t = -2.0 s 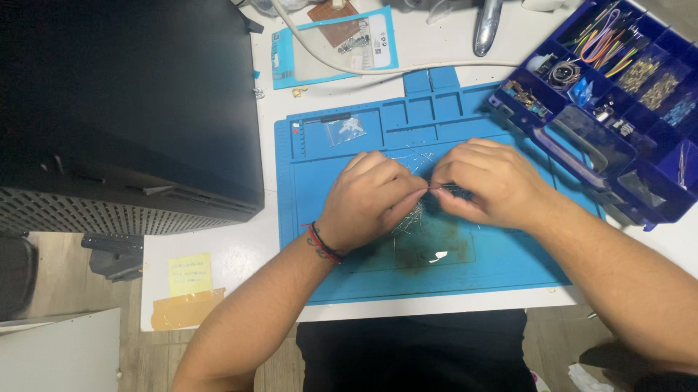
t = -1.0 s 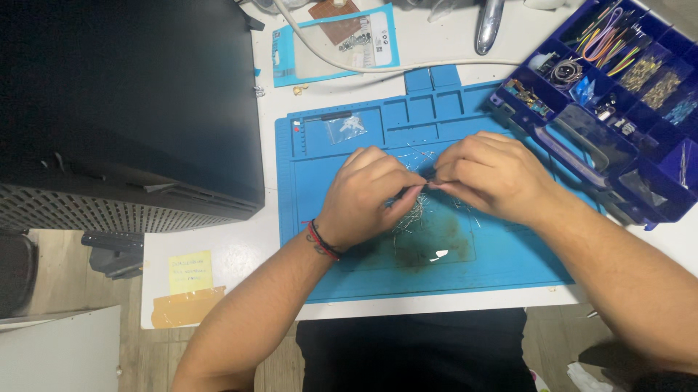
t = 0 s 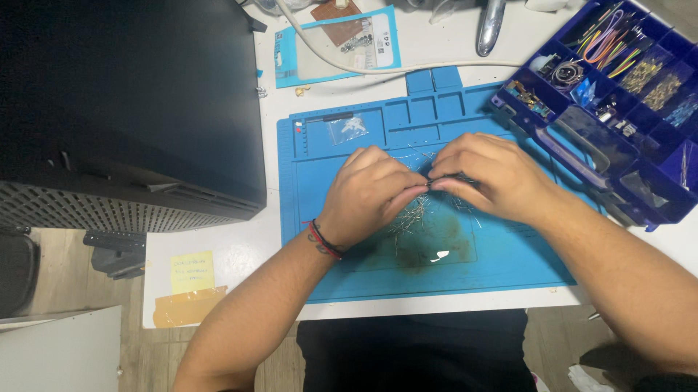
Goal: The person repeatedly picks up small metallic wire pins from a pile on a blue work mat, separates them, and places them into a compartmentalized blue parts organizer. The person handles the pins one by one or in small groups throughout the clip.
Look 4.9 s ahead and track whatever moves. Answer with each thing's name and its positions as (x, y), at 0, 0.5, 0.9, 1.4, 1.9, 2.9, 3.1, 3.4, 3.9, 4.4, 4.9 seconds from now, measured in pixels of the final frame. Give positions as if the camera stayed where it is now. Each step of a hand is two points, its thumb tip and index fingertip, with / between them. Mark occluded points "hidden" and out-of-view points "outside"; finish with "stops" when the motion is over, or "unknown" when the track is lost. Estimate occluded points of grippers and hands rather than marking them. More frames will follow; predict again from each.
thin metal wire pin: (430, 184) (428, 186) (427, 188) (455, 166) hidden hidden hidden hidden hidden hidden hidden
left hand: (425, 188)/(424, 182) (425, 190)/(423, 183) (427, 191)/(425, 185) (413, 197)/(414, 200) (427, 186)/(430, 182) (419, 183)/(421, 178) (419, 182)/(420, 179) (419, 180)/(419, 179) (422, 181)/(422, 181) (424, 185)/(427, 181) (424, 187)/(429, 185)
right hand: (433, 182)/(433, 178) (430, 184)/(430, 181) (429, 186)/(434, 187) (450, 157)/(456, 163) (447, 155)/(444, 150) (429, 177)/(421, 163) (428, 177)/(424, 171) (429, 178)/(428, 174) (428, 179)/(426, 176) (436, 171)/(432, 166) (431, 177)/(430, 173)

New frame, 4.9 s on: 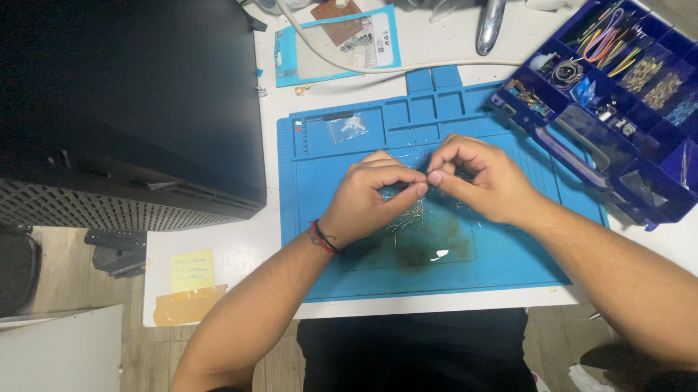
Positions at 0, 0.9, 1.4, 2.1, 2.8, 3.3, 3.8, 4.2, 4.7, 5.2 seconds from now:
thin metal wire pin: (428, 180) (432, 178) (426, 176) (428, 178) (420, 174) (418, 172) (413, 167) (424, 174) stops
left hand: (423, 186)/(429, 184) (425, 191)/(429, 185) (422, 182)/(424, 176) (421, 182)/(423, 180) (415, 168)/(415, 168) (416, 172)/(416, 173) (413, 168)/(423, 167) (423, 178)/(425, 172) (421, 175)/(422, 167) (416, 171)/(419, 171)
right hand: (430, 176)/(430, 172) (437, 169)/(436, 167) (430, 175)/(430, 172) (431, 175)/(432, 173) (428, 177)/(428, 153) (419, 193)/(418, 150) (418, 195)/(413, 156) (416, 192)/(420, 147) (435, 165)/(436, 160) (434, 174)/(446, 160)

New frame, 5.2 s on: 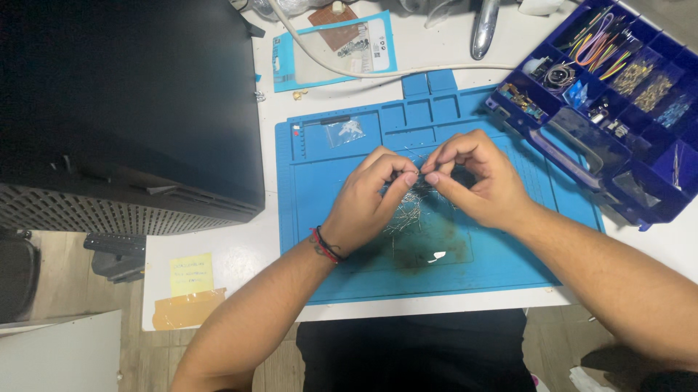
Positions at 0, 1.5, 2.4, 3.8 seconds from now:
left hand: (412, 174)/(415, 174) (416, 178)/(417, 175) (418, 182)/(423, 172) (357, 183)/(360, 176)
right hand: (430, 177)/(442, 163) (426, 171)/(427, 168) (432, 173)/(430, 171) (412, 241)/(392, 186)

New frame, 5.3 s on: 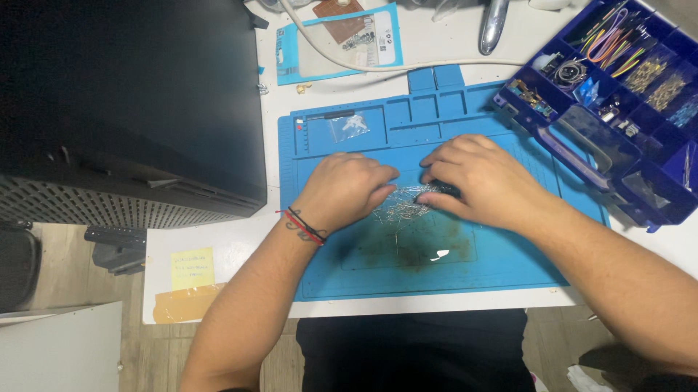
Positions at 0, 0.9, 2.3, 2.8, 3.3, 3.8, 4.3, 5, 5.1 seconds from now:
thin metal wire pin: hidden (414, 180) (427, 181) (430, 183) (431, 181) (434, 182) (434, 175) (428, 176) (428, 178)
left hand: (389, 188)/(389, 182) (411, 187)/(400, 186) (424, 184)/(424, 178) (423, 185)/(423, 182) (419, 182)/(421, 179) (422, 183)/(427, 180) (422, 180)/(425, 172) (423, 183)/(422, 179) (424, 183)/(425, 181)
right hand: (423, 199)/(434, 183) (421, 190)/(424, 179) (431, 177)/(439, 178) (431, 181)/(441, 182) (431, 179)/(446, 182) (433, 179)/(442, 184) (439, 173)/(450, 181) (431, 180)/(434, 173) (433, 178)/(432, 176)

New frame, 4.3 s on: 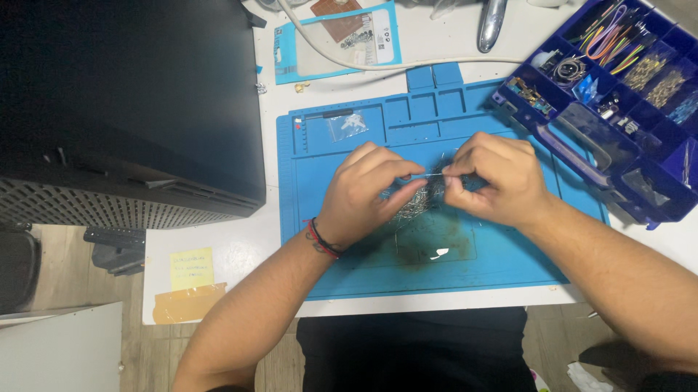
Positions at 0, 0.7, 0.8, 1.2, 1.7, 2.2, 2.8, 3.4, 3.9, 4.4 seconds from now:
thin metal wire pin: (433, 174) (427, 175) (427, 177) (429, 180) (430, 180) (440, 171) (441, 150) (455, 134) hidden hidden
left hand: (421, 179)/(424, 171) (422, 182)/(421, 178) (423, 182)/(424, 180) (424, 183)/(425, 179) (423, 184)/(427, 181) (415, 179)/(418, 165) (361, 186)/(362, 183) (373, 191)/(368, 189) (381, 172)/(371, 182) (402, 181)/(397, 184)
right hand: (438, 172)/(449, 179) (430, 179)/(433, 172) (432, 177)/(431, 175) (430, 178)/(432, 178) (431, 179)/(434, 179) (438, 172)/(441, 170) (447, 150)/(446, 136) (459, 132)/(463, 106) (614, 61)/(640, 42) outside

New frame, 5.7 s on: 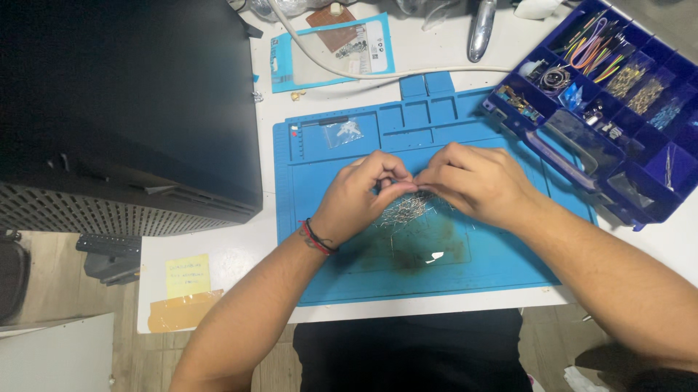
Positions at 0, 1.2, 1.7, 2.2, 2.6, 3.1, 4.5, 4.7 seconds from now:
left hand: (412, 186)/(401, 175) (415, 183)/(416, 185) (420, 189)/(419, 188) (416, 188)/(408, 178) (424, 197)/(412, 178) (420, 188)/(415, 175) (416, 185)/(418, 182) (413, 183)/(413, 181)

